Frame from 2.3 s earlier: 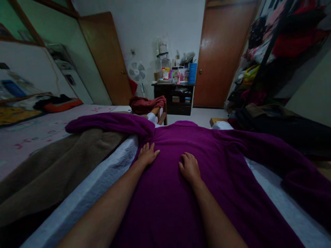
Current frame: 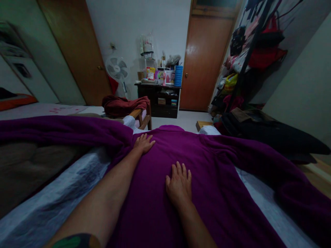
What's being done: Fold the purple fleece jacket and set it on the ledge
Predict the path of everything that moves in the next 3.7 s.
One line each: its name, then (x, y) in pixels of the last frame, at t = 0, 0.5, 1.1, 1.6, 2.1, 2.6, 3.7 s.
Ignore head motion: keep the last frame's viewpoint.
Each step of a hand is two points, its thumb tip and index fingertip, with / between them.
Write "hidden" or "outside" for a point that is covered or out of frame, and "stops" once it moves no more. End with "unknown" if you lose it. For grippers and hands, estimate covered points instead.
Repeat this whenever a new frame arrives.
left hand: (155, 141)/(152, 136) (173, 152)/(172, 146) (168, 159)/(166, 154) (168, 165)/(167, 157) stops
right hand: (168, 176)/(172, 165) (168, 176)/(172, 164) (180, 172)/(180, 163) (179, 173)/(180, 165) (171, 155)/(172, 147) (177, 141)/(181, 136) (185, 141)/(189, 137)

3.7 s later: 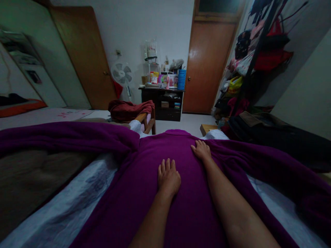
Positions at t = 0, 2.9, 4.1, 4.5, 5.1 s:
right hand: (192, 145)/(196, 141) (195, 153)/(190, 151) (174, 148)/(175, 140) (171, 141)/(170, 141) (167, 140)/(163, 138)

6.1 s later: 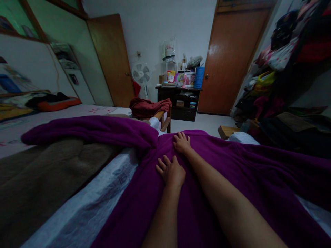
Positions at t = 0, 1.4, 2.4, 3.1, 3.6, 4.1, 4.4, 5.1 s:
left hand: (179, 167)/(173, 157) (180, 166)/(173, 157) (182, 148)/(176, 143) (182, 150)/(180, 147) (176, 164)/(174, 156) (178, 198)/(176, 185) (177, 240)/(177, 215) outside
right hand: (173, 143)/(173, 137) (203, 146)/(208, 140) (211, 157)/(216, 151) (208, 157)/(214, 151) (216, 161)/(214, 159) (235, 202)/(231, 189) outside/(223, 232) outside

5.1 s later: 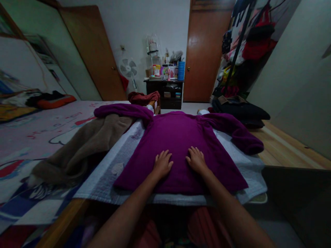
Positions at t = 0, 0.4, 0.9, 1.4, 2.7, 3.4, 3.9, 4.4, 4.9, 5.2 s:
left hand: (171, 161)/(171, 154) (175, 166)/(175, 158) (162, 172)/(164, 164) (163, 167)/(164, 161) (157, 163)/(160, 160) (169, 159)/(166, 154) (171, 161)/(166, 152) (170, 161)/(166, 152) (171, 154)/(167, 148) (171, 153)/(166, 145)
right hand: (187, 157)/(188, 150) (185, 164)/(185, 155) (190, 165)/(191, 157) (191, 166)/(191, 157) (191, 165)/(191, 157) (193, 164)/(194, 156) (193, 165)/(197, 156) (182, 154)/(184, 147) (191, 150)/(195, 144) (196, 150)/(197, 149)

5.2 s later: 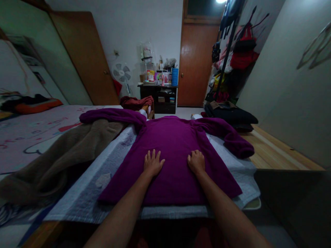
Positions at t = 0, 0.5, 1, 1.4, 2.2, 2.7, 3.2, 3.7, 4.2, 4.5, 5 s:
right hand: (189, 155)/(191, 155) (195, 148)/(193, 148) (198, 146)/(196, 146) (196, 148)/(194, 152) (221, 154)/(222, 149) (172, 154)/(175, 148) (183, 154)/(187, 149) (186, 165)/(188, 156) (186, 166)/(186, 158) (173, 177)/(172, 167) (191, 178)/(192, 166)

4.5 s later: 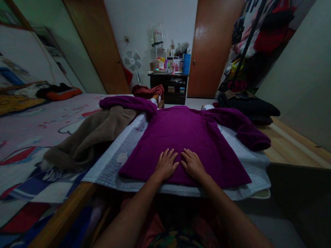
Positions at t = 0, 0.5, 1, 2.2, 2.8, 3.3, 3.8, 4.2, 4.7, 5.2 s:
left hand: (178, 163)/(178, 154) (178, 163)/(177, 154) (172, 162)/(176, 162) (179, 166)/(177, 154) (178, 166)/(177, 154) (177, 154)/(173, 146) (175, 150)/(171, 143) (175, 150)/(170, 143) (218, 169)/(217, 158) (224, 174)/(220, 159)
right hand: (182, 161)/(181, 153) (200, 164)/(200, 154) (191, 169)/(184, 162) (199, 167)/(200, 158) (197, 156)/(200, 149) (199, 157)/(202, 150) (202, 161)/(202, 154) (211, 162)/(209, 156) (231, 160)/(235, 160) (235, 162)/(235, 162)

